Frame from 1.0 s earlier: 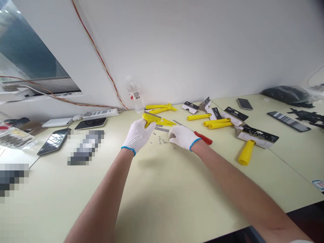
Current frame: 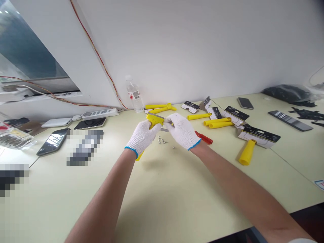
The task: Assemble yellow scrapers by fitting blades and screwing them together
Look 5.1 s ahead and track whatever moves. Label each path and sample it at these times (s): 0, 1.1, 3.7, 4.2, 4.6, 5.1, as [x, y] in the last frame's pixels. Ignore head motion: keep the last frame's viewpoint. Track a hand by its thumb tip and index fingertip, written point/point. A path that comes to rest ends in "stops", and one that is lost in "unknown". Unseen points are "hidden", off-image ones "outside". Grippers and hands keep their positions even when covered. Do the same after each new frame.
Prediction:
yellow scraper with metal blade: [153, 122] [155, 123] [137, 122] [140, 121] [143, 122] [143, 121]
red-handled screwdriver: [199, 136] [199, 136] hidden hidden hidden [184, 137]
left hand: [161, 126]/[154, 134] [163, 128]/[157, 135] [149, 124]/[145, 128] [148, 124]/[143, 131] [148, 123]/[147, 127] [148, 123]/[147, 128]

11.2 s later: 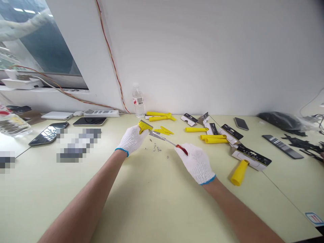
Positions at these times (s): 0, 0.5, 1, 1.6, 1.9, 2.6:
right hand: [176, 149]/[177, 151] [176, 149]/[178, 149] [174, 151]/[175, 160] [175, 151]/[178, 153] [174, 149]/[181, 161] [175, 149]/[177, 153]

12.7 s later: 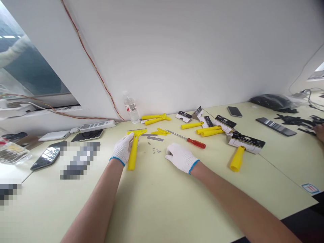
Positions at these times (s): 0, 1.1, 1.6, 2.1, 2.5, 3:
yellow scraper with metal blade: [134, 145] [165, 135] [167, 135] stops
left hand: [134, 134]/[134, 135] [167, 140]/[168, 137] [169, 141]/[171, 139] [168, 141]/[170, 137] [167, 141]/[170, 140] [169, 143]/[171, 141]
right hand: [167, 155]/[169, 158] [240, 123]/[229, 135] [166, 136]/[166, 136] [170, 136]/[170, 134] [197, 135]/[187, 138] [170, 138]/[173, 137]

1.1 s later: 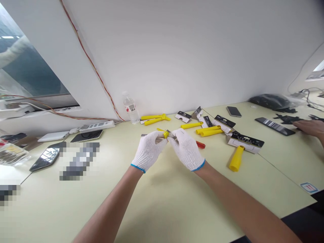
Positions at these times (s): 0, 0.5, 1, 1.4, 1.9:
right hand: [239, 123]/[228, 135] [165, 136]/[165, 136] [170, 136]/[169, 134] [196, 135]/[186, 138] [169, 138]/[172, 137]

